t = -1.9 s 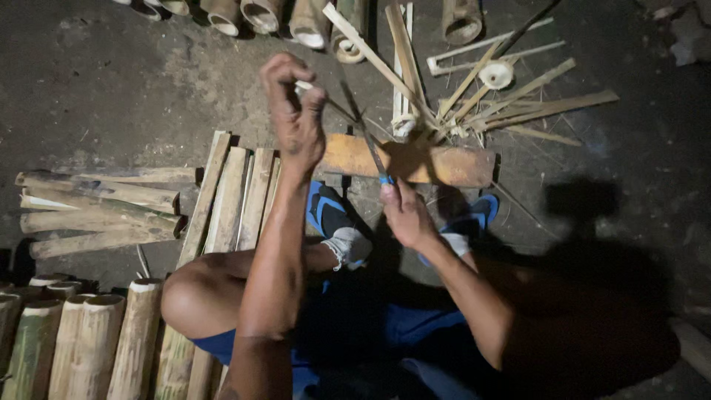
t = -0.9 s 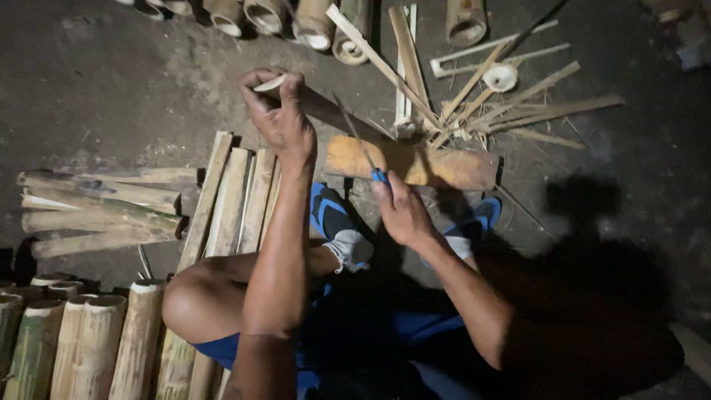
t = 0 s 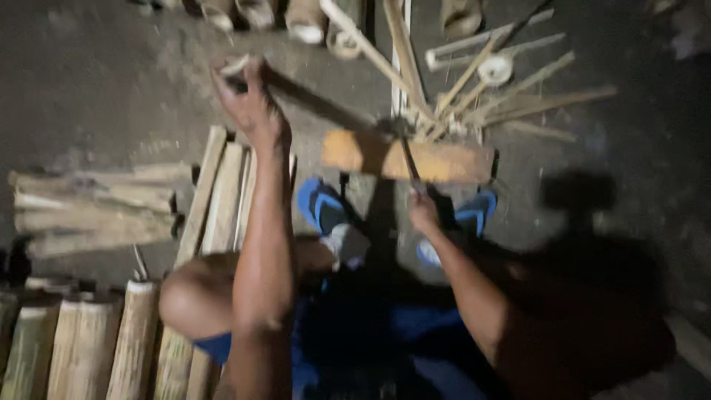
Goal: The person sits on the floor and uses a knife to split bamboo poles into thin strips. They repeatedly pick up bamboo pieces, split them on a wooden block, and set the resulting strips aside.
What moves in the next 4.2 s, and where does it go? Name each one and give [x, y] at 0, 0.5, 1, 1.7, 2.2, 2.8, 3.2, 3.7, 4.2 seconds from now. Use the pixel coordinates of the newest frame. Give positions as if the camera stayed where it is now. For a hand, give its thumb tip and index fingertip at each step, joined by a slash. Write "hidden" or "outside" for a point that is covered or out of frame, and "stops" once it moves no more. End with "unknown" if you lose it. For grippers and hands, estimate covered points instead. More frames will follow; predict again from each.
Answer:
blue-handled knife: [411, 167] [414, 180] [407, 169] [393, 171] [382, 171] [387, 169] [388, 166] [376, 166] [392, 160]
tan bamboo slat: [311, 100] [281, 77] [318, 87] [295, 132] [290, 118] [270, 101] [273, 103] [283, 107] [243, 76]
left hand: [252, 73]/[241, 69] [294, 95]/[262, 82] [345, 115]/[336, 105] [209, 122]/[238, 107] [211, 109]/[257, 99] [252, 93]/[252, 74] [272, 93]/[259, 77] [254, 77]/[239, 71] [278, 94]/[273, 82]
right hand: [413, 197]/[420, 200] [419, 207]/[420, 223] [416, 205]/[413, 218] [393, 190]/[399, 196] [396, 202]/[400, 200] [404, 201]/[408, 202] [397, 190]/[399, 198] [390, 189]/[391, 198] [406, 200]/[405, 213]

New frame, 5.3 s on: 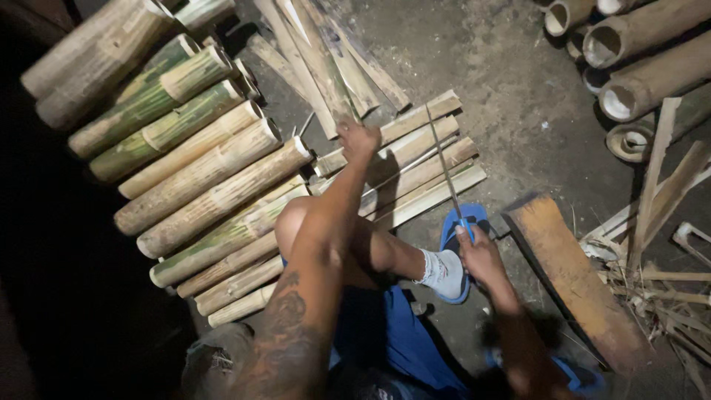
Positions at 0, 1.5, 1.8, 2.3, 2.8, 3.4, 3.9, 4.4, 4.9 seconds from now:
blue-handled knife: [448, 178] outside outside outside outside outside outside outside outside
tan bamboo slat: [320, 61] [319, 113] stops
green-backed bamboo slat: [431, 198] [701, 161] outside outside outside outside outside outside outside
left hand: [372, 129]/[343, 117] [679, 211]/[693, 157] outside outside outside outside [698, 374]/outside outside outside
right hand: [458, 229]/[461, 239] [681, 357]/[689, 347] outside outside outside outside outside outside outside

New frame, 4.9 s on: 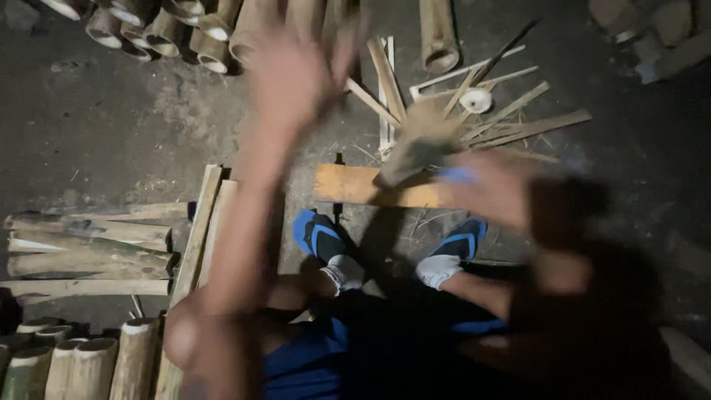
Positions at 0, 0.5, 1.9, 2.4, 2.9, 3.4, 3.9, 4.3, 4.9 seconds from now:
blue-handled knife: [405, 150] [377, 180] [370, 182] [400, 164] [387, 183] [369, 175] [379, 186] [378, 193] [383, 199]
green-backed bamboo slat: [417, 147] [431, 158] [319, 136] [386, 109] [328, 137] [335, 132] [324, 136] [327, 159] [344, 161]
thin yellowish bamboo strip: hidden [429, 120] [429, 120] [418, 96] [463, 95] [443, 98] stops
left hand: [350, 82]/[317, 76] [361, 137]/[345, 142] [266, 86]/[281, 80] [388, 71]/[359, 49] [298, 104]/[278, 72] [311, 100]/[284, 66] [268, 84]/[266, 65] [303, 129]/[295, 122] [332, 136]/[325, 129]
right hand: [452, 198]/[470, 192] [415, 212]/[421, 198] [373, 244]/[379, 238] [400, 205]/[412, 187] [393, 217]/[402, 209] [392, 219]/[398, 208] [394, 234]/[400, 228] [398, 237]/[400, 239] [394, 229]/[396, 231]

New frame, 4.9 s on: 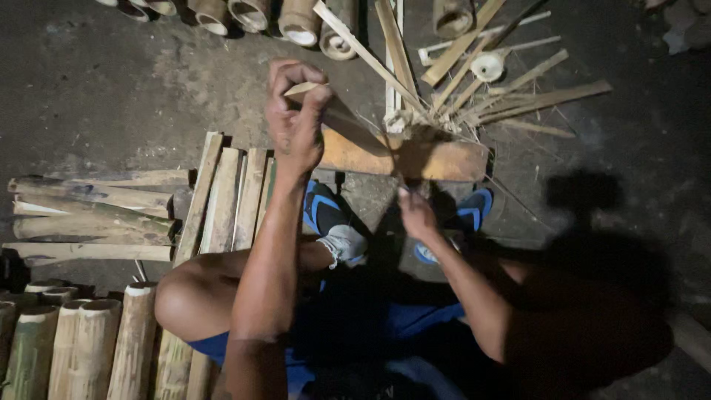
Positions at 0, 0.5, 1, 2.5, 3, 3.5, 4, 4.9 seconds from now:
blue-handled knife: [392, 161] [398, 168] [356, 156] [385, 160] [396, 170] [357, 130] [402, 162] [398, 160]
green-backed bamboo slat: [344, 120] [340, 121] [335, 124] [327, 113] [333, 115] [326, 110] [292, 92] [314, 109]
left hand: [330, 90]/[322, 83] [318, 82]/[312, 74] [296, 83]/[291, 77] [299, 93]/[292, 58] [310, 88]/[289, 77] [295, 65]/[281, 66] [310, 91]/[277, 81] [317, 101]/[313, 122]
right hand: [404, 193]/[407, 194] [404, 197]/[406, 198] [370, 195]/[376, 181] [403, 193]/[402, 199] [411, 201]/[416, 207] [376, 179]/[378, 186] [411, 192]/[409, 208] [409, 199]/[410, 200]

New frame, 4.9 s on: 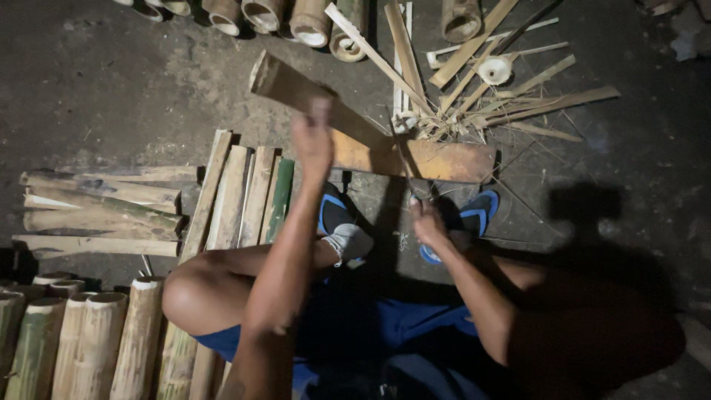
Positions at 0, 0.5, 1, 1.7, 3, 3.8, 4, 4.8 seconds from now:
blue-handled knife: [402, 158] [407, 165] [407, 166] [393, 154] [365, 136] [194, 201] [190, 208] [274, 144]
green-backed bamboo slat: [320, 106] [319, 128] [322, 119] [332, 98] [250, 88] [59, 224] [75, 225] [105, 229]
long pale bamboo slat: [207, 197] [207, 197] [207, 197] [207, 197] [207, 197] [207, 197] [207, 197] [204, 127]
left hand: [323, 97]/[318, 118] [237, 103]/[264, 98] [250, 84]/[280, 80] [327, 74]/[291, 41] [278, 96]/[257, 96] [136, 213]/[108, 246] [166, 224]/[136, 227] [238, 156]/[205, 138]
right hand: [413, 197]/[413, 198] [410, 193]/[414, 196] [413, 193]/[417, 194] [400, 181]/[405, 178] [389, 179]/[388, 194] [245, 223]/[259, 217] [239, 232]/[252, 222] [308, 202]/[319, 206]

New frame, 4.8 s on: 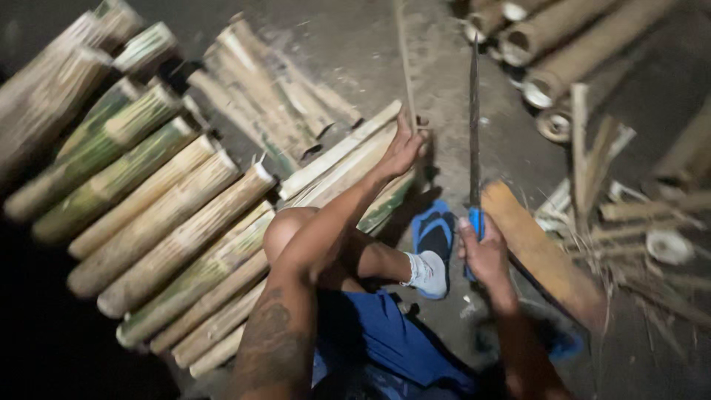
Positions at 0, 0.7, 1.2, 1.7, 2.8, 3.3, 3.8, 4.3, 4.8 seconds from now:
blue-handled knife: [474, 156] outside outside outside outside [645, 269] [576, 251] [554, 245] [525, 245]
long pale bamboo slat: [409, 94] [657, 249] [649, 279] [666, 287] [706, 262] [656, 268] [626, 268] [614, 271] [650, 210]
thin tan bamboo strip: hidden hidden hidden hidden hidden hidden [669, 258] [646, 257] [608, 194]
left hand: [422, 138]/[407, 105] [643, 278]/[693, 234] [638, 302]/[688, 267] [652, 308]/[701, 269] outside outside/[705, 139] [635, 180]/[615, 168] [607, 207]/[595, 188] outside
right hand: [462, 221]/[463, 229] [657, 334]/[694, 313] [659, 353]/[683, 329] [687, 362]/outside outside [650, 322]/[661, 317] [588, 308]/[596, 289] [554, 293]/[569, 274] [505, 283]/[524, 273]

